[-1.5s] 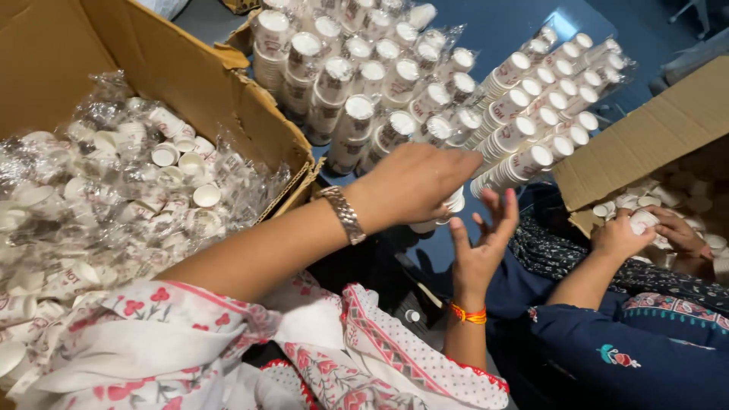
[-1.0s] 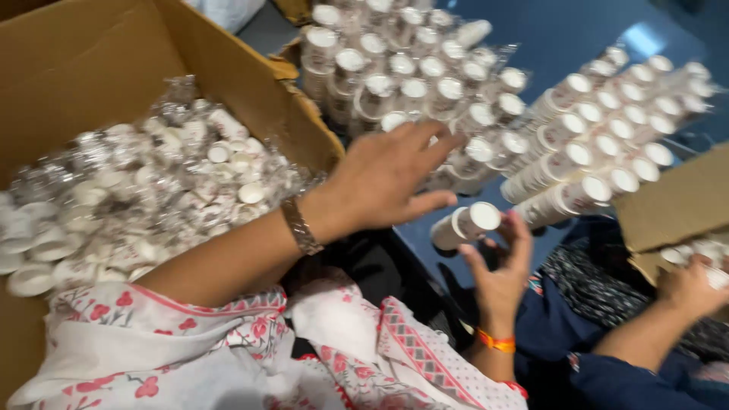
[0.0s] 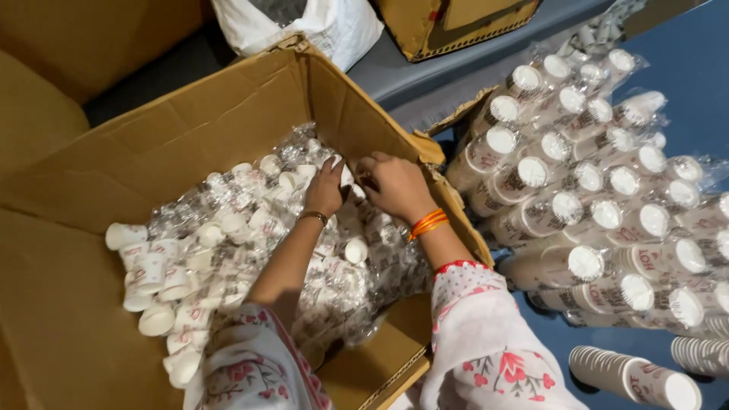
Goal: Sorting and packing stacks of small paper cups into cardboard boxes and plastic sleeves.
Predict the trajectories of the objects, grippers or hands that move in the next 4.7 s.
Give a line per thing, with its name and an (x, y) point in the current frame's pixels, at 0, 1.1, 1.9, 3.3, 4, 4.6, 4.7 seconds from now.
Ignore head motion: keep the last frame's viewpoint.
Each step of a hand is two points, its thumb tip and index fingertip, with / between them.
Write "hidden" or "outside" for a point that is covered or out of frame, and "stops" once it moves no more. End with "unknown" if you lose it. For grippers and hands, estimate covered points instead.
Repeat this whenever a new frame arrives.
short stack of white printed paper cups: hidden (369, 171) (357, 165) (647, 388) (688, 369) (701, 392) (672, 393)
left hand: (343, 188)/(339, 162) (328, 176)/(329, 168) (315, 164)/(315, 163) outside outside/(687, 356) outside/(680, 354) outside/(680, 353)
right hand: (364, 183)/(364, 174) (357, 178)/(359, 151) (347, 182)/(361, 172) outside/(690, 360) (690, 407)/outside (690, 396)/outside (656, 396)/(692, 399)

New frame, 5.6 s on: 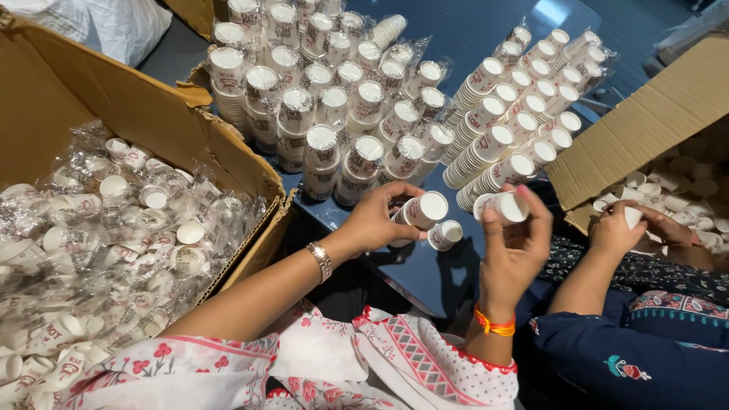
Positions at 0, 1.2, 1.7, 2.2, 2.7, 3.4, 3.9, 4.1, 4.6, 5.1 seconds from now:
short stack of white printed paper cups: (444, 235) (444, 235) (438, 231) (437, 219) stops
long stack of nested paper cups: hidden hidden hidden hidden hidden hidden (92, 140) (126, 138) (93, 161) (117, 158)
white printed paper cup: (502, 207) (425, 209) hidden hidden hidden hidden hidden hidden hidden hidden
left hand: (423, 240)/(423, 200) (414, 240)/(422, 202) (415, 234)/(414, 192) (397, 222)/(386, 178) (85, 151)/(76, 137) (119, 205)/(99, 192) (96, 170)/(77, 159) (116, 207)/(111, 204) (106, 159)/(122, 157) (174, 223)/(157, 219)
right hand: (488, 209)/(519, 188) (420, 215)/(438, 191) (433, 233)/(450, 214) (427, 240)/(447, 224) (59, 135)/(33, 114) (114, 182)/(103, 167) (71, 161)/(67, 120) (103, 143)/(120, 126) (97, 180)/(67, 138) (121, 172)/(104, 148)

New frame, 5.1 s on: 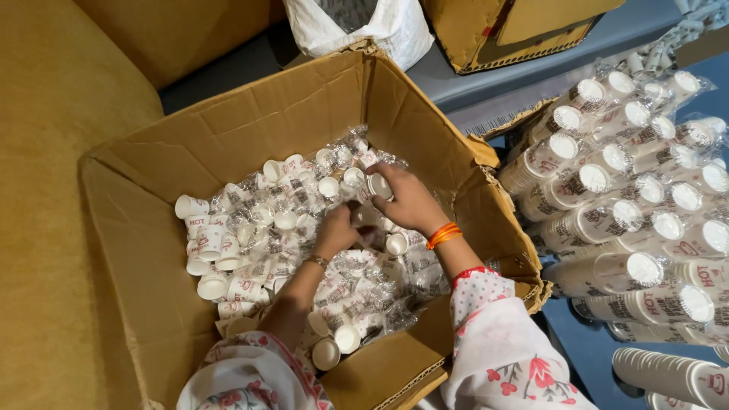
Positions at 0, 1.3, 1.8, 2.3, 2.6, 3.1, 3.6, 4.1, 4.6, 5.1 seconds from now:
long stack of nested paper cups: (378, 186) (380, 183) (382, 182) (385, 164) (367, 182) (375, 170) (383, 167) (367, 178) (374, 177) (376, 173)
white printed paper cup: hidden hidden hidden (336, 168) (322, 180) hidden hidden hidden hidden hidden
left hand: (366, 236)/(352, 224) (385, 252)/(375, 252) (319, 229)/(310, 205) (311, 160)/(335, 153) (295, 174)/(321, 161) (338, 168)/(348, 161) (338, 182)/(330, 159) (355, 207)/(351, 149) (344, 213)/(333, 197) (349, 173)/(356, 177)
right hand: (376, 200)/(372, 172) (373, 197)/(378, 166) (373, 196)/(379, 169) (369, 174)/(380, 145) (360, 191)/(367, 162) (370, 177)/(374, 149) (369, 179)/(378, 145) (359, 192)/(368, 160) (366, 187)/(378, 160) (368, 185)/(378, 149)

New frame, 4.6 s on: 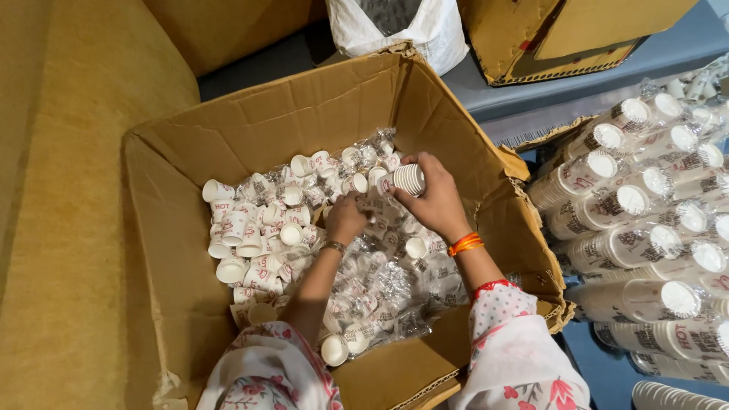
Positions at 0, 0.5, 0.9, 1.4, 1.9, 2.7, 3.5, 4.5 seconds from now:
long stack of nested paper cups: (402, 181) (404, 177) (427, 166) (417, 168) (430, 171) (415, 180) outside outside
white printed paper cup: hidden hidden hidden hidden hidden (374, 200) outside outside
left hand: (366, 216)/(356, 199) (377, 175)/(383, 180) (387, 178)/(382, 170) (390, 200)/(386, 153) (383, 165)/(382, 143) (386, 214)/(371, 194) outside outside
right hand: (393, 190)/(407, 165) (396, 188)/(409, 153) (411, 171)/(442, 135) (404, 178)/(428, 140) (410, 181)/(441, 151) (399, 190)/(424, 155) outside outside

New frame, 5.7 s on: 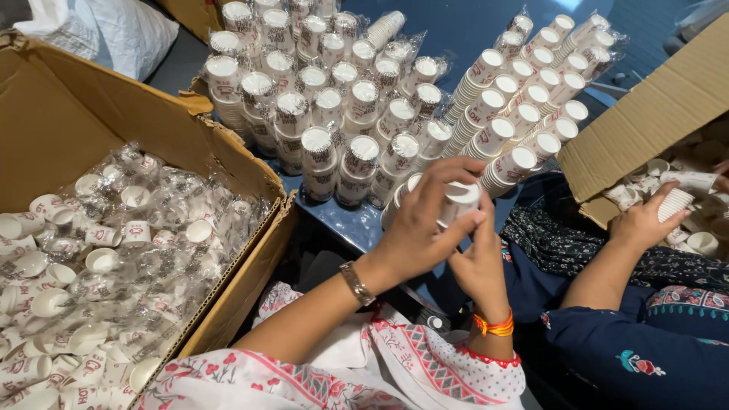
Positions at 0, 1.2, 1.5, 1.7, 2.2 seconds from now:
long stack of nested paper cups: (459, 203) (414, 236) stops
left hand: (478, 214)/(463, 176) (154, 55)/(137, 50) (192, 234)/(196, 231) (202, 237)/(204, 237) (279, 218)/(300, 228)
right hand: (442, 237)/(464, 194) (463, 251)/(472, 233) (295, 234)/(285, 222) (264, 238)/(254, 230) (262, 264)/(277, 226)

